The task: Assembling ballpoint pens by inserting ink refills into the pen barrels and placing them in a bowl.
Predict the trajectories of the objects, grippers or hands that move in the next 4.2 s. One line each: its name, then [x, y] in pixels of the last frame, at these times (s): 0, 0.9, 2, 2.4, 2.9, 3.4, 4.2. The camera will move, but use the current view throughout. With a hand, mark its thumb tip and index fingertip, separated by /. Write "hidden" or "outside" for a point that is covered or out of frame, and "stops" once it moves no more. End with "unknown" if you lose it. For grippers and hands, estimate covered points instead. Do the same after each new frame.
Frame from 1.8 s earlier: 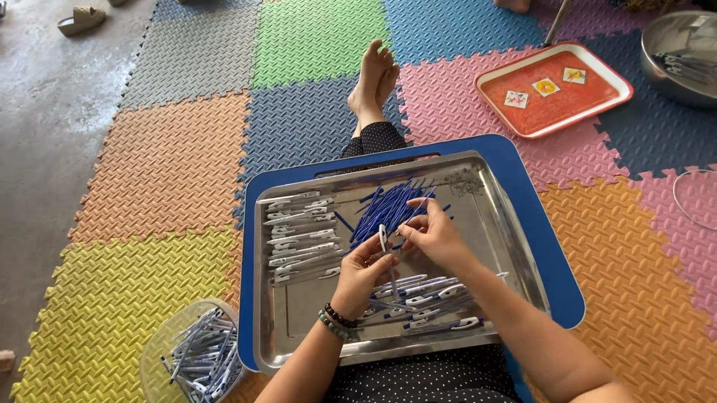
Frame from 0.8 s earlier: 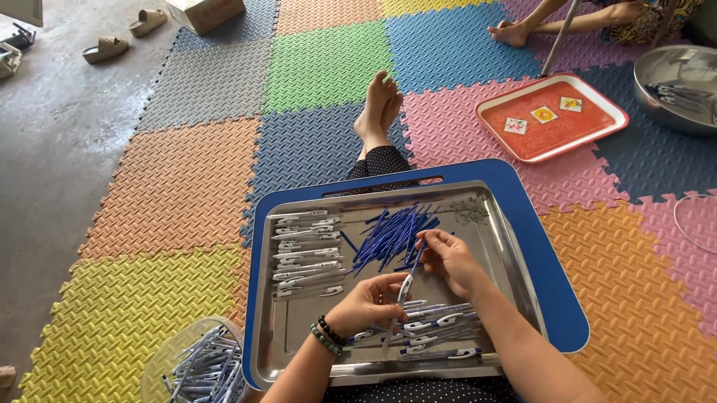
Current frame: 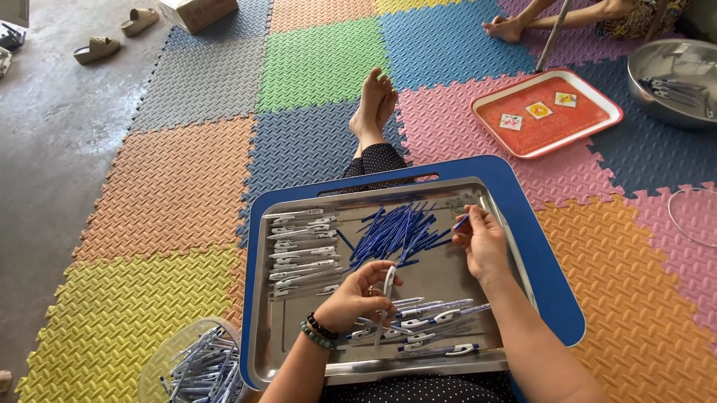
clear pen barrel with white clip: [385, 297] [376, 300] [330, 240] [319, 244] [306, 250] stops
clear pen barrel with white clip: hidden hidden [388, 301] [388, 301] [388, 301] [385, 286] [388, 284]
blue ink refill: [460, 223] [406, 254] [471, 211] [420, 259] [412, 272] [416, 262] [426, 240]
left hand: [389, 302]/[395, 265] [382, 277]/[390, 267] [333, 247]/[336, 234] [316, 253]/[320, 238] [367, 306]/[365, 302] [370, 294]/[371, 284] [386, 274]/[387, 251]
right hand: [475, 208]/[468, 208] [408, 243]/[407, 251] [453, 225]/[464, 229] [423, 270]/[427, 267] [414, 277]/[421, 276] [414, 271]/[421, 270] [420, 255]/[427, 260]

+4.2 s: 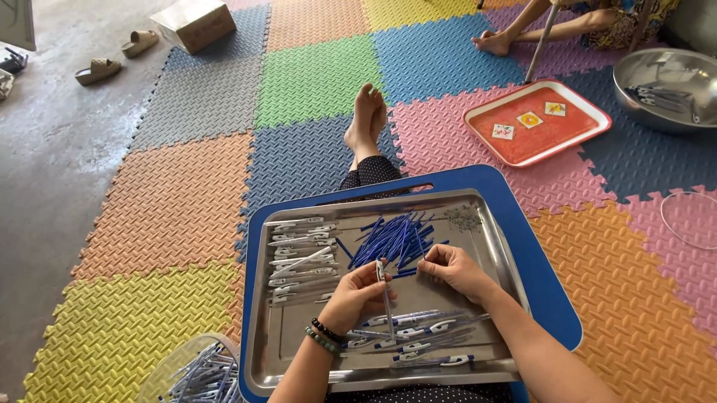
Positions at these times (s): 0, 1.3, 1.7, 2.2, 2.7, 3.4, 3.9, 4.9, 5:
clear pen barrel with white clip: [385, 293] [388, 284] [388, 283] [388, 283] [393, 292] [390, 310] [397, 320] [393, 312] [386, 310]
blue ink refill: [422, 249] [417, 262] [422, 261] [419, 264] hidden hidden hidden hidden hidden
blue ink refill: hidden hidden hidden hidden hidden [436, 249] [419, 258] [411, 283] [410, 287]
left hand: [384, 283]/[385, 261] [388, 284]/[381, 256] [389, 284]/[381, 257] [390, 282]/[382, 258] [393, 297]/[393, 273] [393, 311]/[398, 270] [395, 327]/[415, 290] [393, 301]/[406, 277] [392, 294]/[403, 289]
right hand: [416, 264]/[424, 268] [391, 272]/[392, 267] [390, 273]/[396, 268] [387, 268]/[391, 263] [405, 248]/[401, 254] [456, 222]/[449, 228] [432, 233]/[427, 236] [404, 270]/[399, 271] [403, 270]/[396, 276]

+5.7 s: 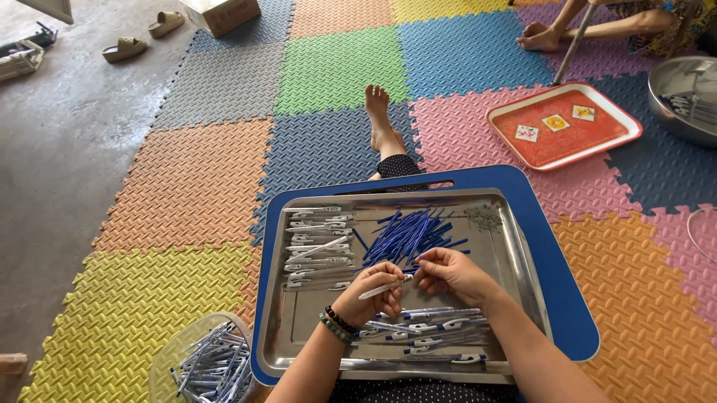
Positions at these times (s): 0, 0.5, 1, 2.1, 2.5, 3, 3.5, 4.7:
blue ink refill: [418, 265] [503, 227] hidden hidden hidden [444, 244] hidden [455, 242]
left hand: [393, 276]/[399, 274] [398, 280]/[404, 282] [396, 279]/[404, 280] [322, 243]/[334, 226] [329, 254]/[332, 238] [415, 321]/[413, 312] [408, 322]/[408, 311] [380, 266]/[385, 262]
right hand: [422, 262]/[420, 260] [508, 214]/[506, 214] [422, 271]/[425, 270] [411, 282]/[420, 280] [415, 284]/[417, 281] [447, 250]/[440, 258] [422, 264]/[431, 279] [444, 249]/[439, 252]

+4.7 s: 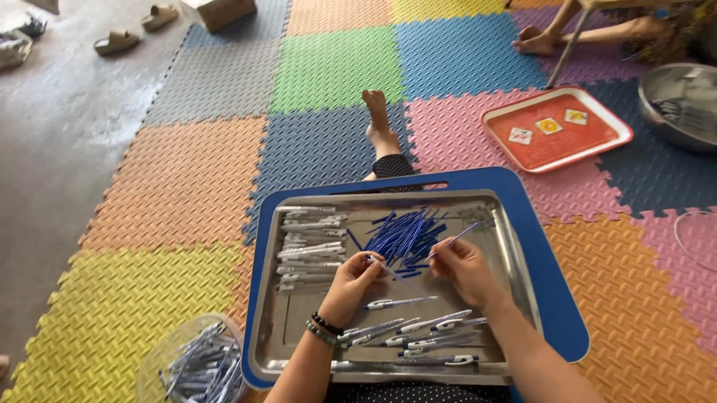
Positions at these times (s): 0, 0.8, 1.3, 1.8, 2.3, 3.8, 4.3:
clear pen barrel with white clip: [380, 266] [392, 278] [395, 278] [396, 278] [397, 277] [407, 290] [407, 304]
blue ink refill: [453, 240] [432, 259] [432, 259] [436, 262] [433, 266] hidden hidden
left hand: [378, 263]/[383, 258] [389, 275]/[389, 253] [396, 284]/[394, 257] [397, 283]/[395, 260] [399, 284]/[395, 259] [407, 302]/[410, 280] [406, 316]/[415, 289]
right hand: [442, 246]/[437, 249] [405, 269]/[407, 262] [403, 271]/[406, 264] [407, 270]/[413, 264] [402, 275]/[408, 268] [415, 251]/[414, 260] [469, 221]/[458, 223]

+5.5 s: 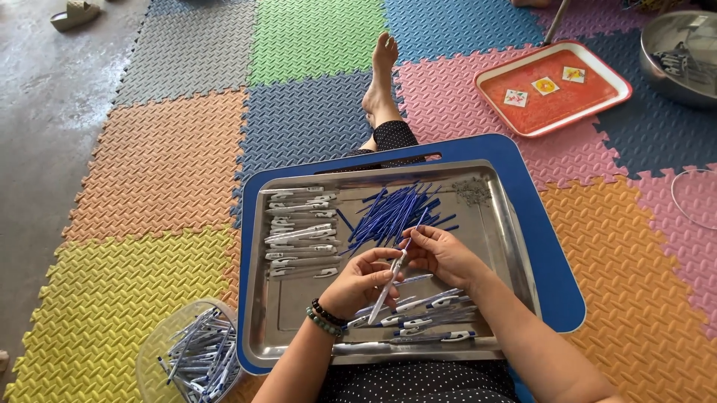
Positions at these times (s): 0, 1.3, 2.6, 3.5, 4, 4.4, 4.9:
clear pen barrel with white clip: hidden hidden hidden hidden [423, 269] [398, 262] [385, 261]
blue ink refill: [412, 235] [515, 184] hidden [430, 214] [438, 211] [416, 234] [406, 245]
left hand: [390, 273]/[398, 252] [331, 205]/[315, 191] [409, 308]/[408, 297] [412, 306]/[412, 302] [409, 279]/[420, 273] [395, 266]/[402, 260] [370, 237]/[375, 241]
right hand: [415, 229]/[405, 232] [509, 182]/[504, 188] [398, 264]/[402, 260] [429, 227]/[428, 211] [440, 225]/[441, 213] [421, 242]/[418, 233] [409, 255]/[406, 248]

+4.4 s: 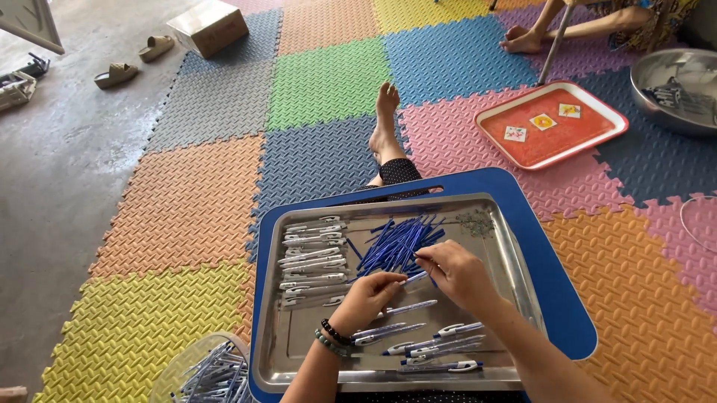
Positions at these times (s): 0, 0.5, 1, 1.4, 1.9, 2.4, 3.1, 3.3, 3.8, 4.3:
clear pen barrel with white clip: [401, 284] [388, 283] [378, 277] [379, 276] [388, 283] [396, 285] stops
blue ink refill: [417, 256] [408, 268] [409, 280] [409, 269] [424, 248] [419, 254] [429, 242] [430, 242] [429, 243] [429, 253]
left hand: [398, 288]/[405, 282] [374, 259]/[379, 264] [378, 273]/[376, 249] [379, 273]/[379, 252] [388, 284]/[389, 260] [398, 290]/[397, 264] [398, 290]/[398, 267] [398, 291]/[397, 267] [398, 289]/[396, 265] [395, 285]/[389, 260]
right hand: [422, 264]/[418, 255] [411, 277]/[408, 270] [412, 288]/[411, 284] [412, 276]/[412, 272] [417, 265]/[416, 262] [411, 265]/[407, 259] [421, 254]/[415, 250] [422, 255]/[416, 252] [421, 253]/[416, 253] [410, 263]/[412, 258]

